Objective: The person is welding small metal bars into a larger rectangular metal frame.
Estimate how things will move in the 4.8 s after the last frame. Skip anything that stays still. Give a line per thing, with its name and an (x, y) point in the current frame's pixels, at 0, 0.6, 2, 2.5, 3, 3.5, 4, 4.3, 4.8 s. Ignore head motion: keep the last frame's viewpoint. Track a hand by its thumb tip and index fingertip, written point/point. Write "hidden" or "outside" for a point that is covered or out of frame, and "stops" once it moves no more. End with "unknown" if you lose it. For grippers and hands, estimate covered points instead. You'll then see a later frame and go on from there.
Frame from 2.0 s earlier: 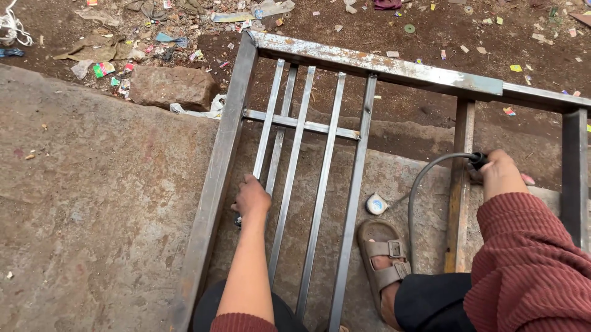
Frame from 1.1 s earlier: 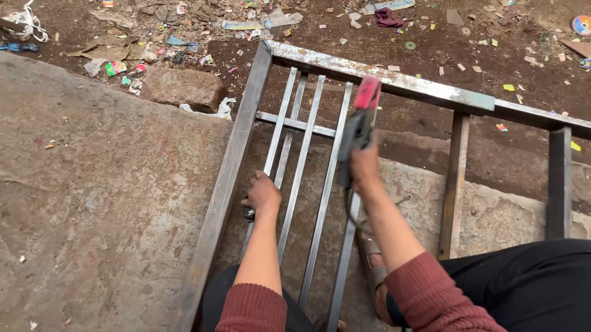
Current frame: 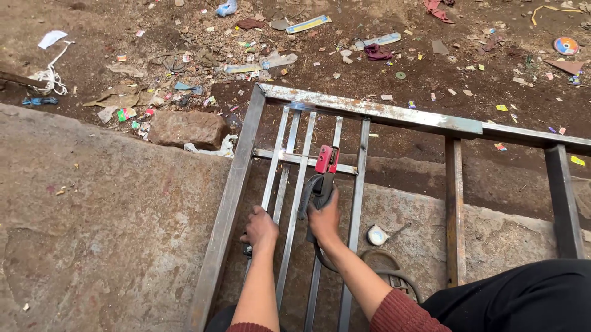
red and black welding electrode holder: (322, 181) (321, 182) (326, 179) (318, 180) (311, 175) (328, 173) (332, 167) (335, 164) (378, 77)
left hand: (266, 219)/(256, 209) (268, 223)/(255, 211) (266, 216)/(257, 210) (257, 213)/(256, 211) stops
right hand: (310, 204)/(334, 182) (308, 206)/(331, 183) (311, 201)/(334, 180) (306, 202)/(329, 179) (301, 200)/(323, 172) (309, 192)/(331, 169) (315, 189)/(344, 167) (321, 188)/(347, 165) (341, 112)/(383, 63)

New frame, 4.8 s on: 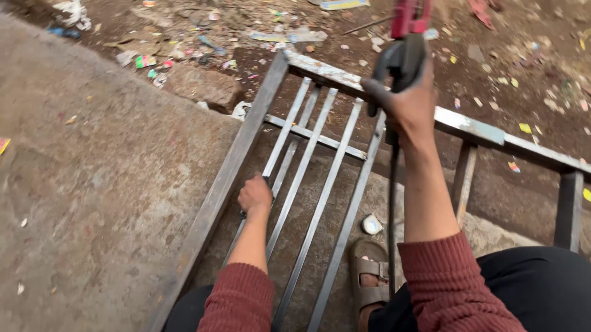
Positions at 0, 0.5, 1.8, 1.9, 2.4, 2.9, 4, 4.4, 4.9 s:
red and black welding electrode holder: (406, 57) (129, 213) outside outside outside outside outside outside outside
black welding goggles: hidden (222, 235) outside outside outside outside outside outside outside
left hand: (259, 184)/(257, 182) (235, 209)/(227, 204) outside outside outside outside outside outside outside
right hand: (361, 87)/(415, 44) (183, 247)/(134, 198) outside outside outside outside outside outside outside

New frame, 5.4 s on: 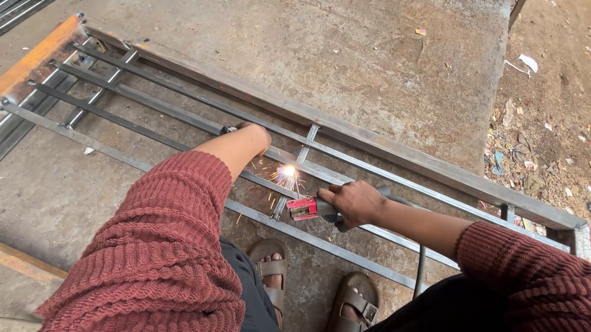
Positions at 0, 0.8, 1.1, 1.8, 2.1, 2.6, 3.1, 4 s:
red and black welding electrode holder: (322, 207) (318, 214) (315, 219) (315, 227) (315, 230) (312, 236) (370, 169) (388, 158)
black welding goggles: (228, 131) (229, 113) (231, 106) (234, 114) (233, 115) (229, 122) (230, 125) (219, 143)
left hand: (254, 154)/(257, 145) (244, 190)/(248, 179) (248, 198)/(252, 186) (253, 196)/(257, 181) (253, 195)/(258, 179) (253, 145)/(258, 130) (253, 152)/(260, 138) (258, 150)/(261, 141)
right hand: (339, 226)/(328, 198) (333, 225)/(320, 199) (331, 225)/(317, 204) (336, 231)/(315, 211) (335, 231)/(316, 213) (334, 237)/(320, 221) (366, 202)/(377, 171) (381, 179)/(397, 150)

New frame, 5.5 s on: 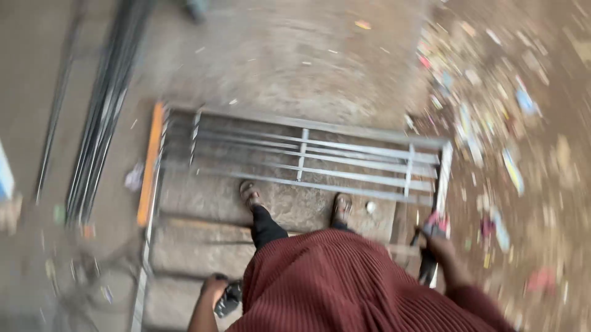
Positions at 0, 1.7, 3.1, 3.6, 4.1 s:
red and black welding electrode holder: (431, 242) (382, 236) (340, 177) (325, 168) (325, 168)
rectangular metal frame with thin bars: (302, 155) (265, 155) (271, 157) (275, 158) (277, 154)
black welding goggles: (229, 295) (258, 196) (262, 197) (272, 193) (272, 193)
left hand: (229, 281)/(223, 276) (272, 192)/(271, 190) (274, 197)/(275, 189) (270, 195)/(270, 192) (266, 192)/(266, 191)
right hand: (417, 226)/(423, 237) (382, 252)/(398, 232) (330, 190)/(335, 185) (311, 178)/(306, 171) (309, 178)/(311, 178)

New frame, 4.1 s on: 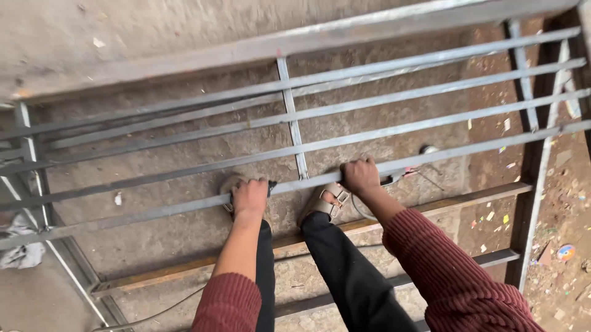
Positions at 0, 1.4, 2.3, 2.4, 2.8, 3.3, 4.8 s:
rectangular metal frame with thin bars: (292, 116) (296, 156) (309, 171) (310, 172) (308, 178) (303, 149) (295, 141)
black welding goggles: (270, 187) (263, 193) hidden hidden hidden (260, 142) (271, 201)
left hand: (259, 186)/(261, 182) (260, 203)/(262, 188) (272, 219)/(276, 208) (273, 222)/(274, 212) (269, 215)/(272, 202) (252, 165)/(258, 149) (256, 218)/(261, 201)
right hand: (342, 173)/(345, 172) (344, 186)/(351, 173) (360, 207)/(370, 200) (359, 208)/(368, 199) (357, 198)/(359, 191) (333, 107)/(336, 108) (324, 84)/(319, 82)

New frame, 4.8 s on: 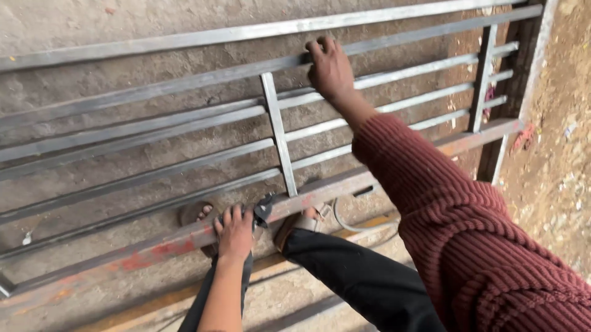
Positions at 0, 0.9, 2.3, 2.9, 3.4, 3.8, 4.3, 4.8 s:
red and black welding electrode holder: (364, 191) (364, 191) (569, 119) (530, 91) (515, 94) (516, 99) (517, 98) (511, 97)
rectangular metal frame with thin bars: (279, 136) (490, 36) stops
black welding goggles: (263, 210) (328, 225) (360, 69) (430, 42) (474, 100) (488, 116) stops
left hand: (249, 232)/(251, 212) (335, 216)/(323, 208) (364, 79)/(350, 62) (422, 48)/(428, 34) (488, 97)/(486, 87) (513, 114)/(502, 113) (510, 110)/(499, 111) (507, 110)/(499, 112)
right hand: (315, 72)/(309, 69) (365, 180)/(367, 178) (576, 121)/(587, 125) (528, 94)/(558, 94) (505, 102)/(548, 90) (507, 109)/(545, 104) (501, 111)/(540, 100) (497, 111)/(534, 100)

